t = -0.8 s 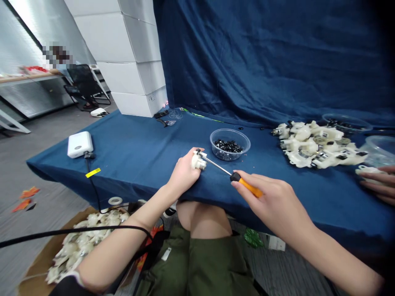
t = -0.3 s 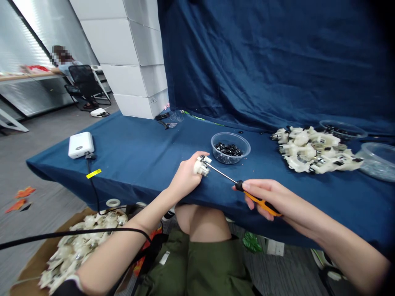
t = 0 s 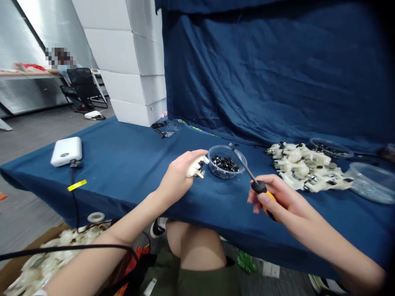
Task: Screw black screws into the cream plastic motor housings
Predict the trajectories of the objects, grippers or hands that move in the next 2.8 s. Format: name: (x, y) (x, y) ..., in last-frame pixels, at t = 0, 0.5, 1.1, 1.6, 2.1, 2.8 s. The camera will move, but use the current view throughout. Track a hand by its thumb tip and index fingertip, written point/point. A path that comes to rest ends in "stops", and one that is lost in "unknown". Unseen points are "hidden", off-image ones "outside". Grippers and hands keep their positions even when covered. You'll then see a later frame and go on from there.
cream plastic motor housing: (197, 167) (213, 156) (196, 137) (192, 142) (189, 144) (189, 145)
orange and black screwdriver: (258, 187) (240, 149) (229, 149) (223, 157) (220, 161) (219, 161)
left hand: (189, 172)/(207, 154) (210, 158)/(229, 150) (193, 125)/(202, 127) (193, 129)/(197, 134) (191, 129)/(193, 137) (193, 130)/(191, 138)
right hand: (255, 192)/(250, 187) (218, 155)/(219, 148) (229, 149)/(225, 145) (222, 158)/(218, 153) (222, 164)/(215, 155) (221, 165)/(213, 156)

